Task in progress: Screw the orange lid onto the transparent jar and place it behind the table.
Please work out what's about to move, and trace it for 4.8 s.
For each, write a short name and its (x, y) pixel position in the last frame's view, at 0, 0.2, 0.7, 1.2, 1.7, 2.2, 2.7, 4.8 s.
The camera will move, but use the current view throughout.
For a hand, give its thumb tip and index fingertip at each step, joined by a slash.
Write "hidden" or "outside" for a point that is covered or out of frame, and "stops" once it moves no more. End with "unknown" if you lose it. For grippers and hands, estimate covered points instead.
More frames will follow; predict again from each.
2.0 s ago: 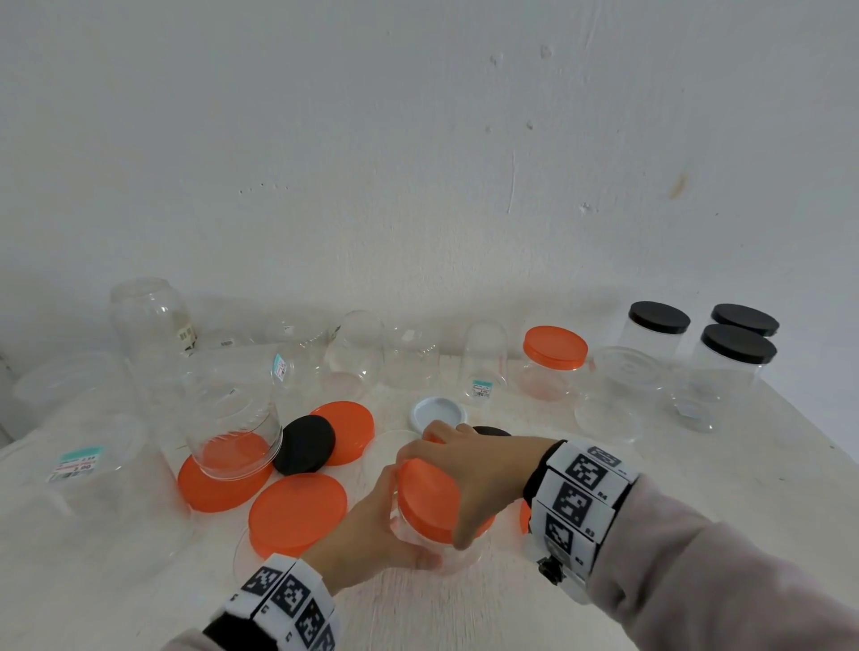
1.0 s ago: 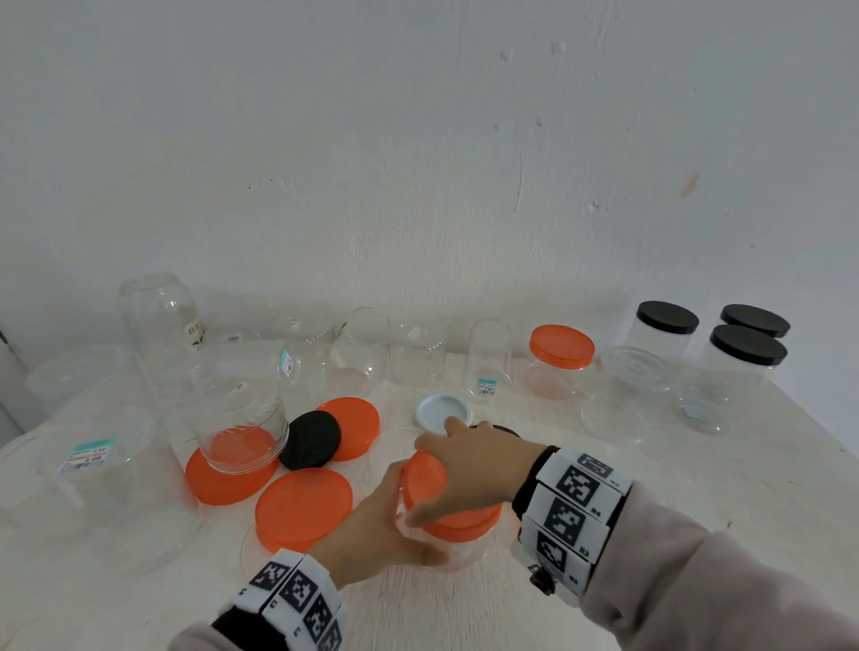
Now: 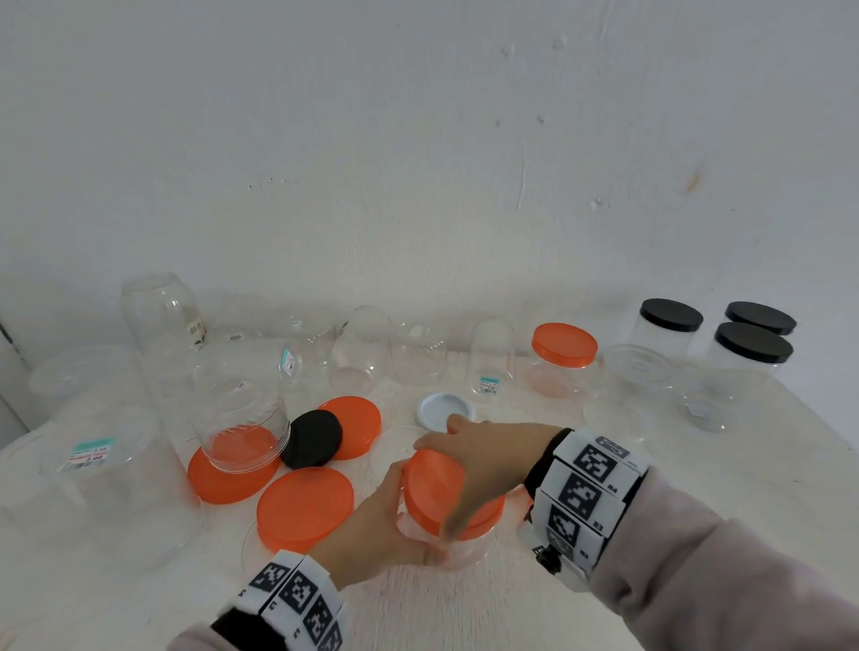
right hand: (440, 543)/(411, 448) (414, 532)/(432, 448) (407, 527)/(424, 453) (409, 529)/(427, 450) (416, 539)/(408, 450) (440, 546)/(405, 448) (415, 533)/(422, 446) (464, 360)/(478, 338)

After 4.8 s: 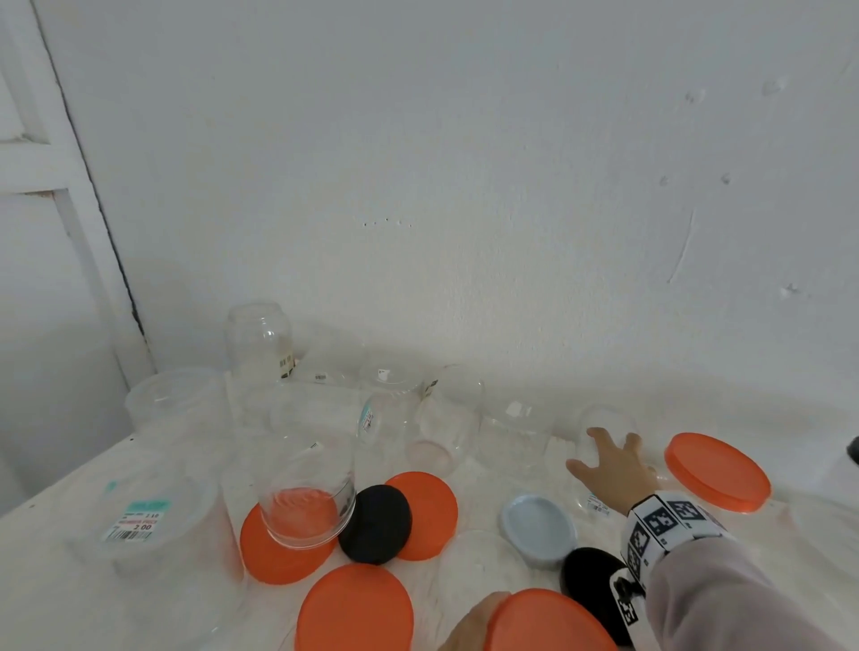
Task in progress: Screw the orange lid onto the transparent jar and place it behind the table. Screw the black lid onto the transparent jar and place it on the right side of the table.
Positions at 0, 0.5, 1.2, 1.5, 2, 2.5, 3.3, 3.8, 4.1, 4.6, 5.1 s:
orange screw lid: hidden hidden (589, 518) (617, 449) (629, 458) (626, 448) stops
short wide transparent jar: hidden hidden (596, 579) (613, 504) (620, 504) (616, 492) stops
tall transparent jar with price sticker: (603, 460) (635, 496) (791, 648) outside outside outside outside outside outside outside outside
black screw lid: (593, 581) (593, 581) (593, 581) (593, 581) (593, 581) (593, 581) (593, 581) (607, 601) (594, 594) (546, 510) (495, 539)
right hand: (571, 459)/(591, 432) (605, 474)/(624, 439) (808, 606)/(761, 585) outside outside outside outside outside outside outside outside/(575, 616)

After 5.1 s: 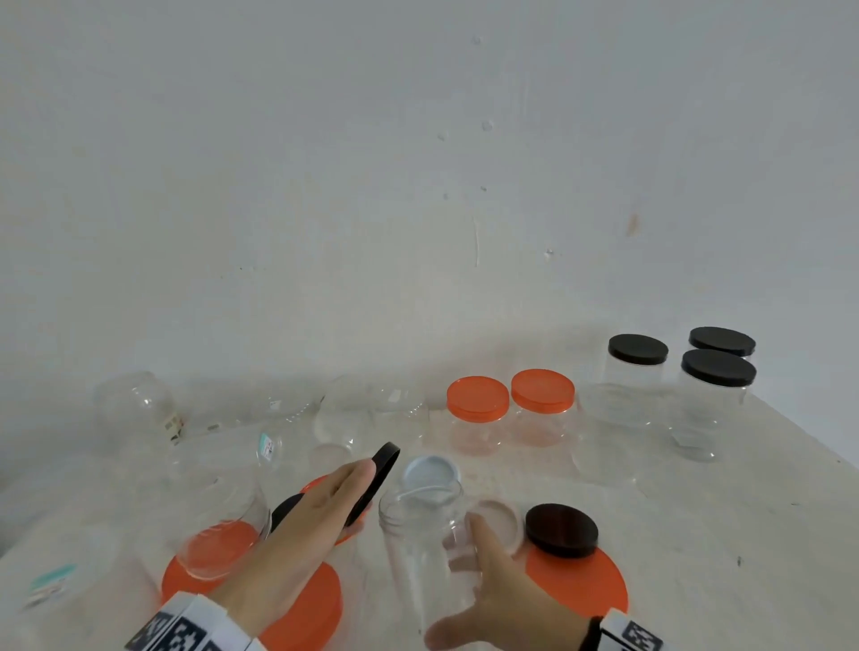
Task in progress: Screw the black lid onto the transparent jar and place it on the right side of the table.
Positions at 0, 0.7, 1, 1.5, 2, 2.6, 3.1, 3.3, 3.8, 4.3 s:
tall transparent jar with price sticker: (429, 564) (452, 578) (452, 579) (452, 582) (449, 588) stops
black screw lid: (372, 482) (450, 509) (449, 510) (448, 513) (449, 514) (434, 518) stops
left hand: (374, 465)/(392, 483) (478, 536)/(462, 463) (480, 543)/(464, 467) (484, 561)/(465, 470) (487, 569)/(454, 471) (474, 601)/(428, 493) (473, 596)/(419, 493) (474, 602)/(426, 497) (475, 601)/(432, 496) (476, 599)/(434, 498)
right hand: (434, 605)/(444, 514) (423, 595)/(447, 480) (422, 594)/(448, 480) (426, 594)/(447, 483) (430, 615)/(450, 480) (409, 563)/(392, 473) (433, 563)/(390, 481) (429, 566)/(397, 488) (417, 572)/(408, 482) (406, 568)/(424, 486)

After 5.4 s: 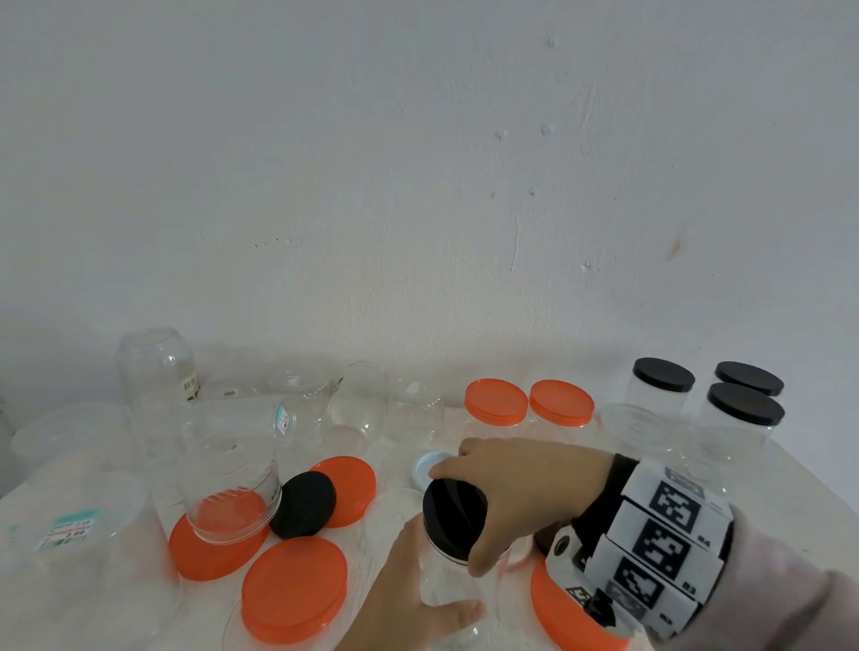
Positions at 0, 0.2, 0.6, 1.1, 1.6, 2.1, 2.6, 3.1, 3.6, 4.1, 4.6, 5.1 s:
left hand: (492, 599)/(444, 502) (494, 606)/(450, 498) (494, 606)/(451, 497) (494, 602)/(449, 496) (495, 607)/(449, 499) (492, 599)/(445, 508) (497, 603)/(450, 506) (497, 604)/(454, 503) (501, 603)/(449, 502) (502, 606)/(456, 506) (503, 608)/(461, 507) (506, 607)/(464, 511)
right hand: (461, 566)/(430, 486) (440, 560)/(451, 485) (456, 572)/(428, 480) (435, 564)/(456, 489) (453, 570)/(441, 483) (469, 573)/(433, 489) (446, 569)/(450, 488) (423, 544)/(466, 487) (455, 563)/(418, 484) (452, 563)/(419, 480) (430, 547)/(428, 486) (447, 560)/(440, 482)

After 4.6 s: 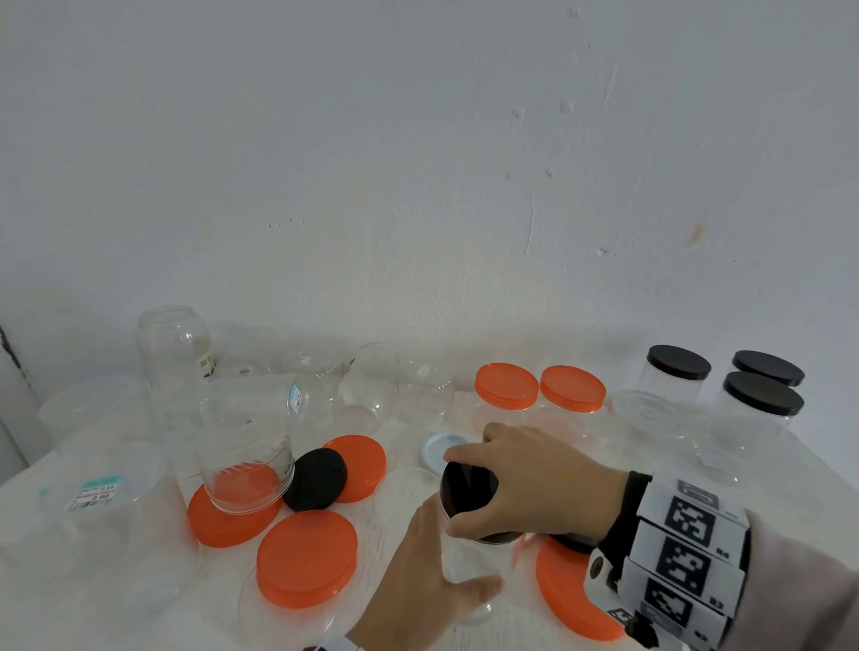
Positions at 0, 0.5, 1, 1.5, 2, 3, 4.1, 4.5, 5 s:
tall transparent jar with price sticker: (476, 560) (476, 561) (478, 563) (481, 562) (482, 563) (477, 535) (480, 538) stops
black screw lid: (479, 495) (479, 495) (483, 497) (487, 495) (488, 496) (477, 471) stops
left hand: (508, 584)/(470, 486) (511, 582)/(473, 489) (513, 581)/(476, 488) (517, 590)/(479, 490) (518, 588)/(482, 493) (511, 536)/(472, 453) (512, 536)/(481, 458) stops
right hand: (439, 521)/(437, 464) (455, 535)/(450, 461) (459, 536)/(446, 460) (457, 534)/(450, 452) (453, 529)/(456, 451) (448, 508)/(440, 429) (466, 505)/(442, 475) (445, 489)/(445, 433) (446, 486)/(465, 438)

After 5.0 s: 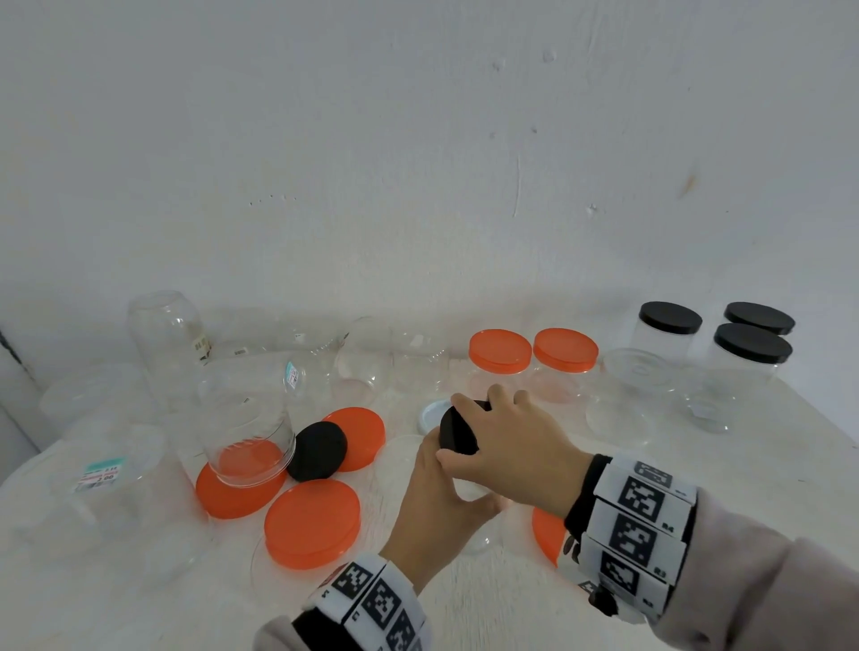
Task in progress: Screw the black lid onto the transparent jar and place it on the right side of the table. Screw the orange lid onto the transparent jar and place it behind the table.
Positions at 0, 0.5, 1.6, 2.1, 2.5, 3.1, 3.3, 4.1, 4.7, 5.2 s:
tall transparent jar with price sticker: (475, 495) (523, 495) (745, 431) (757, 434) stops
black screw lid: (471, 430) (553, 436) (766, 375) (784, 385) stops
translucent plastic tub: (629, 396) (629, 396) (629, 396) (633, 391) (630, 380) (538, 406) (496, 434) (442, 472) (437, 493) (450, 504)
clear plastic lid: (401, 462) (401, 462) (401, 462) (416, 469) (417, 450) (384, 410) (371, 415) (364, 411) (430, 442) (445, 461)
left hand: (505, 491)/(472, 420) (422, 497)/(399, 437) (434, 495)/(408, 434) (441, 496)/(405, 433) (449, 478)/(408, 419) (400, 403)/(374, 393) (390, 399)/(365, 396) (384, 392)/(359, 382) (444, 457)/(396, 388) (479, 495)/(439, 402)
right hand: (439, 448)/(457, 403) (518, 462)/(514, 397) (745, 402)/(759, 385) (610, 378)/(644, 349) (604, 395)/(647, 342) (546, 403)/(563, 380) (519, 419)/(522, 425) (453, 499)/(454, 485) (456, 555)/(471, 464) (452, 540)/(459, 443)

